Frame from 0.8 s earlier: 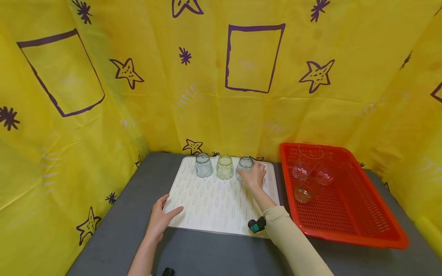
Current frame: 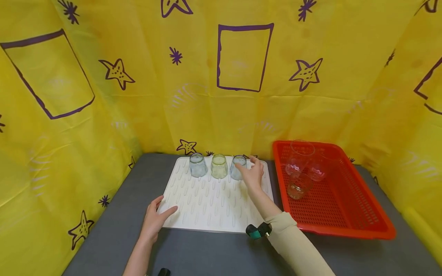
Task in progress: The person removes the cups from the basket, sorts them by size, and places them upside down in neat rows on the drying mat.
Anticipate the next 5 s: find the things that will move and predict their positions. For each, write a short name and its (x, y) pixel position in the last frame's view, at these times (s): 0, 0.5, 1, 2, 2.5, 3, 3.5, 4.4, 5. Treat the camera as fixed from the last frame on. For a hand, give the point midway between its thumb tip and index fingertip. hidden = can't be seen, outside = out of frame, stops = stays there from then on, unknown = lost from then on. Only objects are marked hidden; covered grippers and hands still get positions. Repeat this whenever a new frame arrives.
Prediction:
small green glass: (299, 187) (299, 187) (299, 187) (298, 186) (299, 185) (300, 181) (304, 173) (270, 182) (249, 197)
left hand: (165, 204) (165, 205) (165, 205) (165, 205) (165, 205) (165, 205) (167, 204) (216, 198) (235, 200)
right hand: (241, 161) (254, 157) (293, 155) (300, 182) (298, 183) (301, 179) (304, 168) (271, 178) (247, 195)

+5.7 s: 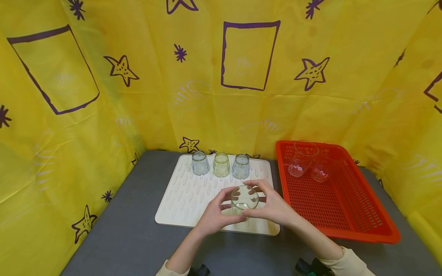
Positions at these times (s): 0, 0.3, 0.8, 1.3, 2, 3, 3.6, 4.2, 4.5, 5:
small green glass: (244, 200) (240, 198) (242, 197) (244, 201) (241, 202) (238, 190) (260, 170) stops
left hand: (240, 203) (235, 199) (235, 198) (231, 198) (229, 199) (215, 193) (166, 194) (165, 200) (166, 200) unknown
right hand: (242, 199) (246, 199) (241, 201) (243, 206) (243, 203) (242, 189) (260, 170) (260, 166) stops

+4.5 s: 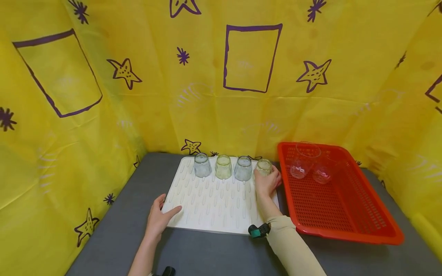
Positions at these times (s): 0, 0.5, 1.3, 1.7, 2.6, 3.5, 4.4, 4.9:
tall pink glass: (328, 169) (328, 169) (328, 169) (328, 169) (328, 168) (330, 168) (331, 157) (299, 164)
right hand: (262, 169) (262, 167) (264, 156) (298, 142) (340, 153) (339, 155) (341, 143) (306, 151)

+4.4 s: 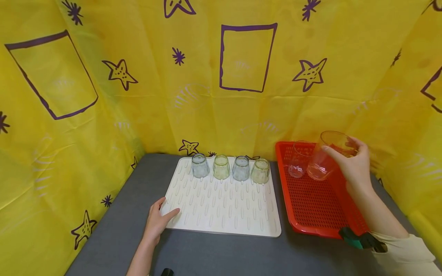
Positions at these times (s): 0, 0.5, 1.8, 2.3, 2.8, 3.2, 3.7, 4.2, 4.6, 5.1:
tall pink glass: (327, 156) (295, 164) (245, 199) (242, 202) (238, 198) (240, 196) (242, 200) (241, 207) (239, 205) (234, 199)
left hand: (167, 206) (169, 205) (236, 198) (238, 200) (228, 194) (222, 191) (219, 194) (224, 202) (221, 202) (215, 196)
right hand: (338, 142) (303, 151) (244, 192) (240, 197) (245, 198) (242, 203) (246, 206) (246, 211) (248, 204) (249, 196)

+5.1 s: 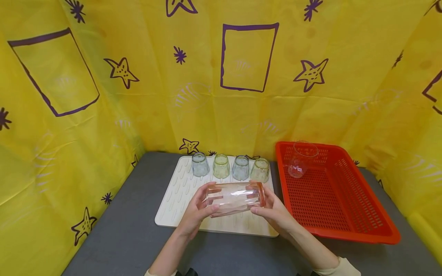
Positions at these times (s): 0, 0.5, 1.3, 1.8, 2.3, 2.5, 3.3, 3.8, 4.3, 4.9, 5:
tall pink glass: (233, 198) (231, 197) (201, 184) (193, 185) stops
left hand: (215, 195) (210, 195) (167, 202) (168, 205) stops
right hand: (248, 195) (244, 193) (203, 175) (188, 176) (185, 178) (184, 178) (215, 162) (292, 138) (311, 146) (307, 150) (306, 150)

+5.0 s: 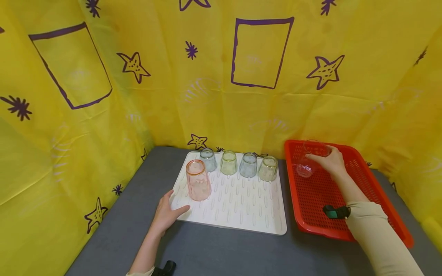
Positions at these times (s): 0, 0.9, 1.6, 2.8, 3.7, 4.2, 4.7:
tall clear glass: (311, 159) (318, 155) (312, 158) (249, 190) (241, 184) (245, 190) (242, 193)
left hand: (176, 200) (176, 200) (188, 188) (243, 193) (234, 184) (226, 184) (228, 188)
right hand: (317, 150) (327, 145) (320, 147) (249, 185) (244, 192) (252, 197) (252, 194)

